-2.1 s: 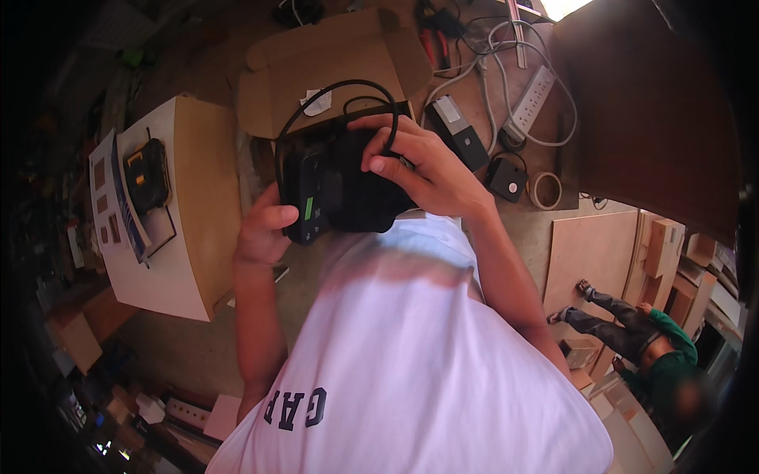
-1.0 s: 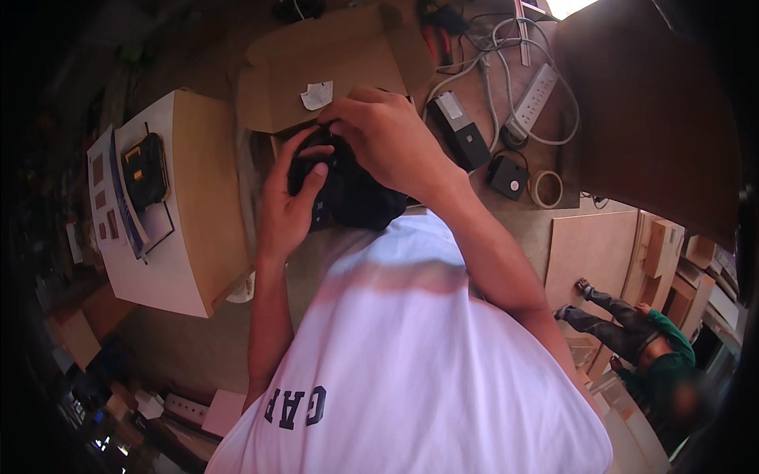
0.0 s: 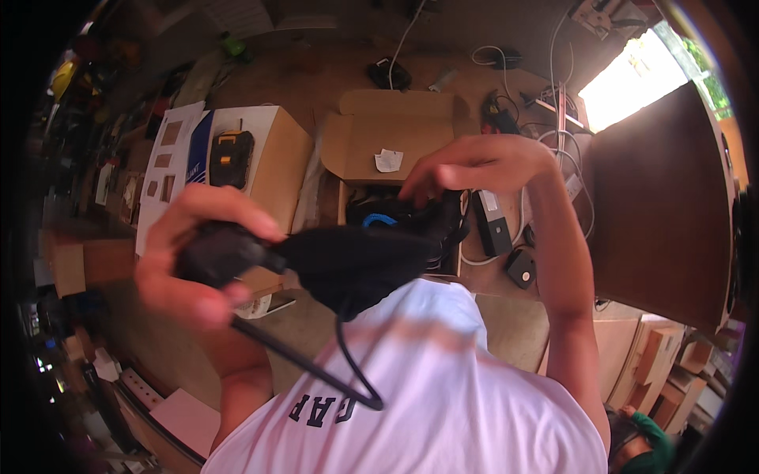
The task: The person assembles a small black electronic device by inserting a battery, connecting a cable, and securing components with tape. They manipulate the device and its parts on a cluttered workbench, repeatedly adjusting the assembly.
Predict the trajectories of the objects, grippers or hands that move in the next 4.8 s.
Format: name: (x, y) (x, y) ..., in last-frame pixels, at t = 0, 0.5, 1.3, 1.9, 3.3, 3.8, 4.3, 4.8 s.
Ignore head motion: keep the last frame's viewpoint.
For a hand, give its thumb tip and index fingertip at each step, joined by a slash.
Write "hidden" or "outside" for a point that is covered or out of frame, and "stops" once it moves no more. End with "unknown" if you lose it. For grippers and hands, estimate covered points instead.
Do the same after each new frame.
small black dual-lens device: (221, 254) (175, 264) (204, 303) (263, 241) (352, 248) (355, 255) (364, 254) (368, 222)
black fabric cap with cable: (356, 263) (281, 244) (281, 304) (371, 224) (400, 224) (411, 240) (417, 247) (412, 246)
left hand: (222, 297)/(203, 287) (178, 247)/(157, 200) (197, 278)/(182, 240) (243, 216)/(238, 185) (320, 188)/(361, 200) (331, 193)/(364, 205) (367, 212)/(371, 207) (376, 223)/(360, 197)
right hand: (435, 190)/(407, 196) (474, 135)/(469, 131) (449, 136)/(440, 124) (462, 172)/(452, 131) (384, 209)/(363, 187) (396, 226)/(380, 214) (382, 225)/(378, 214) (404, 213)/(400, 199)

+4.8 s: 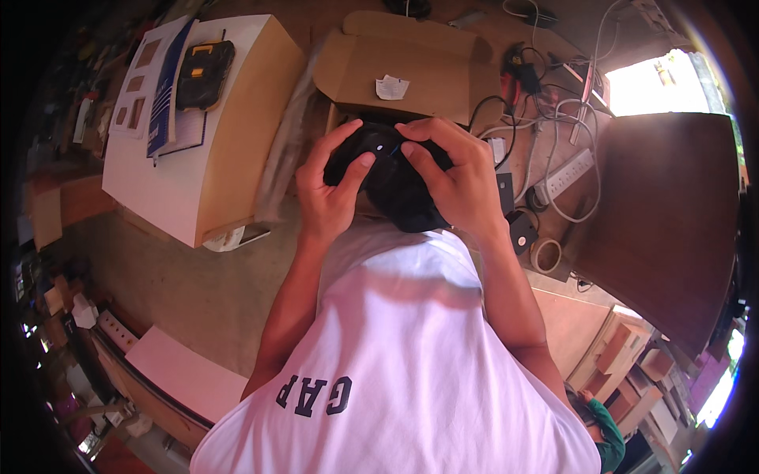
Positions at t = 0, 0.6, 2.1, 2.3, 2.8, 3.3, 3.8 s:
small black dual-lens device: (359, 152) (345, 158) (424, 227) (437, 243) (434, 263) stops
black fabric cap with cable: (409, 187) (402, 175) (430, 167) (440, 176) (443, 187) (440, 191) (443, 184)
left hand: (369, 155)/(354, 122) (374, 156)/(347, 133) (430, 256)/(420, 204) (436, 282)/(433, 214) (429, 299)/(431, 235) (420, 298)/(419, 237) (420, 293)/(426, 235)
right hand: (406, 146)/(403, 129) (421, 138)/(413, 112) (448, 252)/(448, 179) (458, 271)/(446, 203) (461, 291)/(447, 226) (454, 290)/(443, 231) (438, 293)/(437, 235)

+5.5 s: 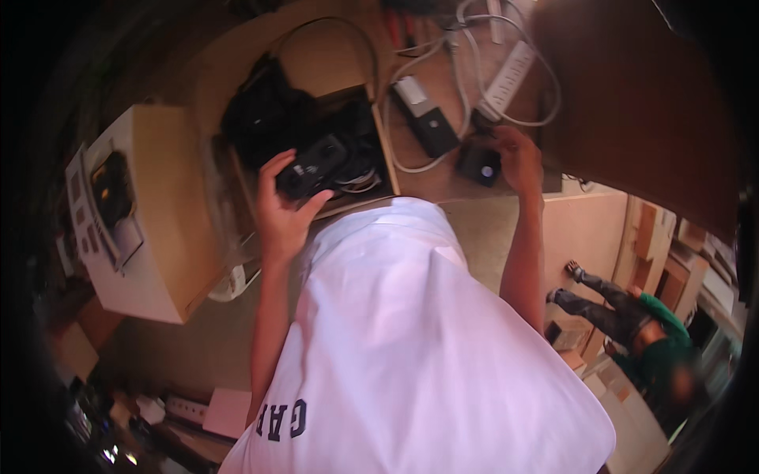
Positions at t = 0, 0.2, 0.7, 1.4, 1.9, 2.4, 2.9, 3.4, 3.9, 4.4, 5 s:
small black dual-lens device: (312, 166) (313, 164) (311, 162) (307, 159) (308, 161) (328, 170) (320, 180) (319, 192) (330, 195) (343, 187) (354, 207)
black fabric cap with cable: (268, 113) (261, 122) (261, 122) (261, 122) (261, 122) (261, 122) (261, 122) (267, 151) (276, 152) (281, 148) (291, 154)
roll of black electrical tape: (484, 120) (484, 120) (485, 123) (380, 186) (368, 188) (374, 175) (396, 195) (391, 197) (377, 237) (416, 197) (404, 212)
left hand: (328, 195)/(294, 158) (330, 191)/(296, 152) (329, 190)/(296, 149) (322, 187)/(293, 145) (326, 185)/(296, 148) (334, 192)/(308, 159) (329, 204)/(302, 169) (341, 219)/(287, 168) (353, 218)/(309, 176) (353, 214)/(324, 174) (341, 237)/(329, 206)
right hand: (497, 143)/(497, 133) (486, 132)/(488, 121) (489, 130)/(497, 126) (401, 198)/(401, 184) (389, 201)/(390, 189) (415, 163)/(401, 173) (431, 197)/(415, 163) (397, 223)/(405, 197) (396, 226)/(393, 207) (418, 187)/(409, 178) (405, 190)/(393, 177)

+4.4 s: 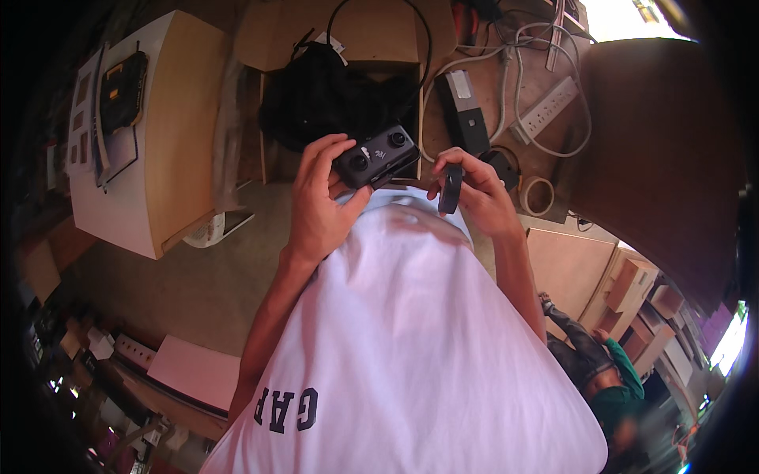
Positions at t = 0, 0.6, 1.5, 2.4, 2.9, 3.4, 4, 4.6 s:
small black dual-lens device: (376, 156) (377, 176) (372, 170) stops
roll of black electrical tape: (449, 188) (430, 193) (414, 175) (413, 173) (417, 177) (414, 179) (419, 206) (394, 231)
left hand: (371, 189)/(355, 139) (353, 209)/(351, 174) (395, 185)/(394, 180) (388, 178)/(389, 176) (389, 181)/(394, 175) (389, 185)/(387, 177) (390, 214)/(385, 195) (360, 226)/(365, 228)
right hand: (442, 181)/(435, 170) (431, 180)/(425, 163) (430, 161)/(417, 143) (429, 158)/(413, 139) (434, 162)/(419, 144) (428, 166)/(412, 144) (422, 194)/(419, 169) (394, 264)/(396, 222)

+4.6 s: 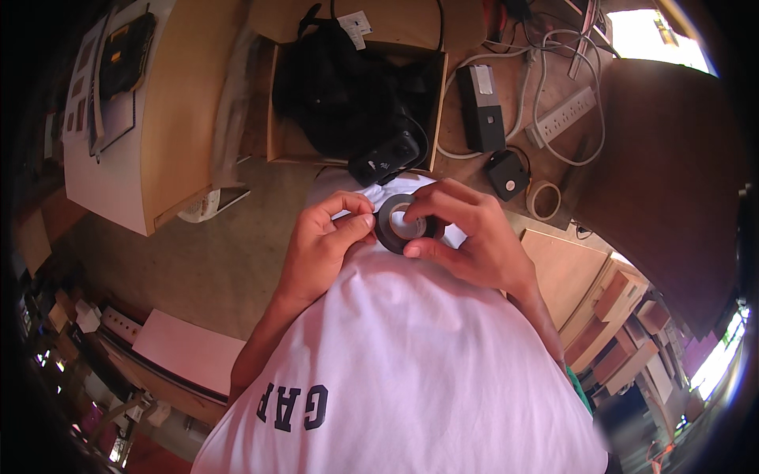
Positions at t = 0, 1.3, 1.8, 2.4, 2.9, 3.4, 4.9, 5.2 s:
small black dual-lens device: (385, 158) (385, 158) (385, 158) (385, 158) (385, 158) (385, 158) (408, 165) (411, 163)
roll of black electrical tape: (404, 224) (373, 211) (370, 211) (419, 203) (397, 202) (428, 181) (438, 146) (440, 152)
left hand: (367, 215)/(372, 218) (343, 180)/(334, 187) (341, 185)/(337, 181) (331, 164)/(333, 166) (337, 164)/(346, 167) (343, 162)/(350, 166) (373, 150)/(397, 151) (373, 148)/(398, 153)
right hand: (403, 260)/(407, 216) (377, 249)/(375, 214) (364, 245)/(369, 214) (388, 225)/(413, 202) (362, 216)/(386, 206) (408, 189)/(416, 179) (412, 133)/(433, 159) (415, 143)/(432, 162)

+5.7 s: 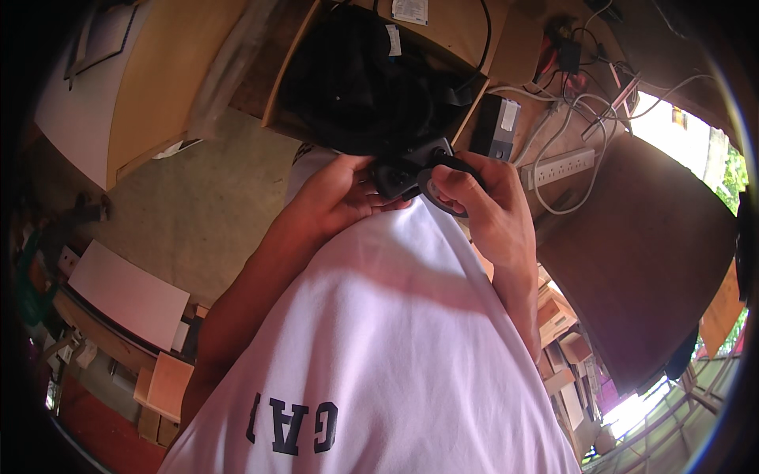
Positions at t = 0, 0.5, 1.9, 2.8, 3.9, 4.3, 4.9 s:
small black dual-lens device: (409, 169) (406, 168) (394, 167) (418, 178) (427, 177) stops
roll of black electrical tape: (452, 186) (452, 185) (444, 179) (456, 186) (459, 209) (452, 217) (456, 209)
left hand: (374, 139)/(397, 156) (373, 140)/(395, 154) (389, 188)/(377, 169) (394, 174)/(408, 170) (385, 162)/(401, 167) (385, 156)/(399, 165) (383, 158)/(395, 166)
right hand: (437, 173)/(432, 190) (435, 173)/(431, 187) (420, 177)/(419, 185) (427, 176)/(451, 184) (443, 195)/(461, 214) (435, 201)/(452, 221) (432, 192)/(460, 224)

